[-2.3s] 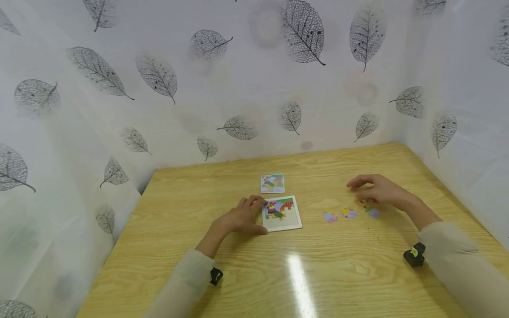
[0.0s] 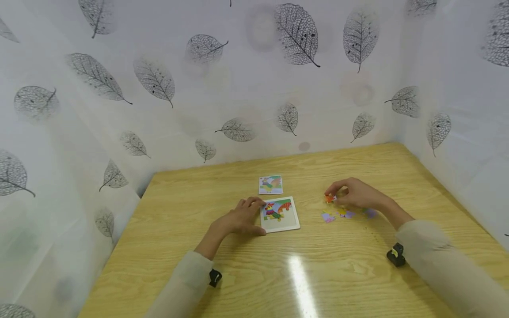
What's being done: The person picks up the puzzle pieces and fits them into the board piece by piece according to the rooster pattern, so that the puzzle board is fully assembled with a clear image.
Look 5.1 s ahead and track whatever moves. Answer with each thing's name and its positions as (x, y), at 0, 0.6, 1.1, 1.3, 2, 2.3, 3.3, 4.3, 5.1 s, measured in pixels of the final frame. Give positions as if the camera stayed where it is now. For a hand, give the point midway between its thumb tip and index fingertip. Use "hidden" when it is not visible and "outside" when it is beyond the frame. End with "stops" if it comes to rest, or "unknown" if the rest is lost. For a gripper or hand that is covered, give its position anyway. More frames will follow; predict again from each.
orange and red puzzle piece: (330, 199) (305, 203) (289, 209) stops
right hand: (330, 200) (306, 204) (292, 210) (291, 212) (288, 213) (287, 213) (288, 212) (325, 215) (329, 219)

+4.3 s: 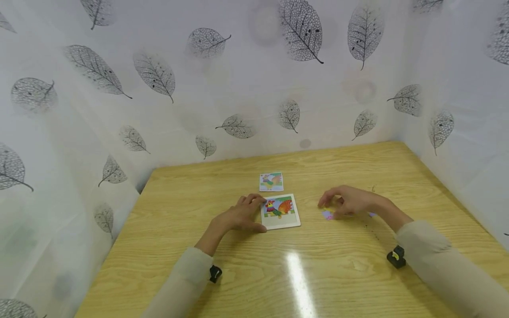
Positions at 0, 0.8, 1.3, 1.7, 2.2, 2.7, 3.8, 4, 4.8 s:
purple puzzle piece with yellow tip: (328, 215) (328, 215) (327, 215) (327, 214) (327, 215) (320, 213) (272, 219) stops
right hand: (327, 213) (330, 217) (329, 216) (328, 216) (327, 216) (321, 214) (273, 222) stops

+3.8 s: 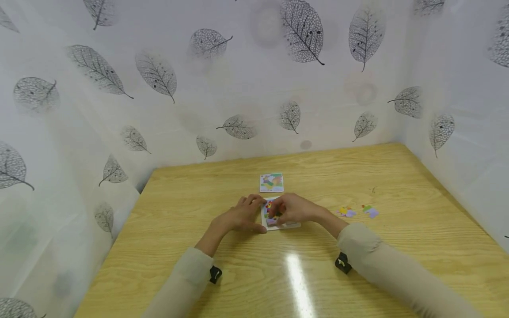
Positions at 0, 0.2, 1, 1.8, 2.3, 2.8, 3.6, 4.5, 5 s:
yellow and purple puzzle piece: (347, 211) (347, 211) (347, 211) (347, 211) (347, 211) (345, 211) (346, 213) (345, 213) (330, 211)
right hand: (274, 222) (272, 222) (272, 224) (308, 207) (336, 208) (344, 211) (345, 215) (345, 215) (329, 212)

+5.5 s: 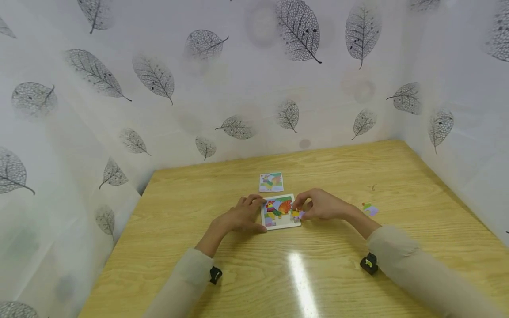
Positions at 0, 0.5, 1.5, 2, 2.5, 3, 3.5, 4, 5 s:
yellow and purple puzzle piece: (297, 214) (281, 219) stops
right hand: (298, 216) (283, 221) (280, 222) (280, 222) (298, 206) (332, 202) (359, 202) (370, 212) (363, 212)

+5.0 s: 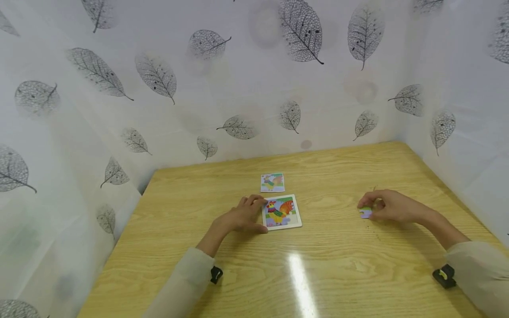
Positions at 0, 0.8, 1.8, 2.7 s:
green and purple puzzle piece: (366, 212) (327, 209) (293, 218) (290, 218)
right hand: (364, 213) (326, 212) (294, 219) (292, 221)

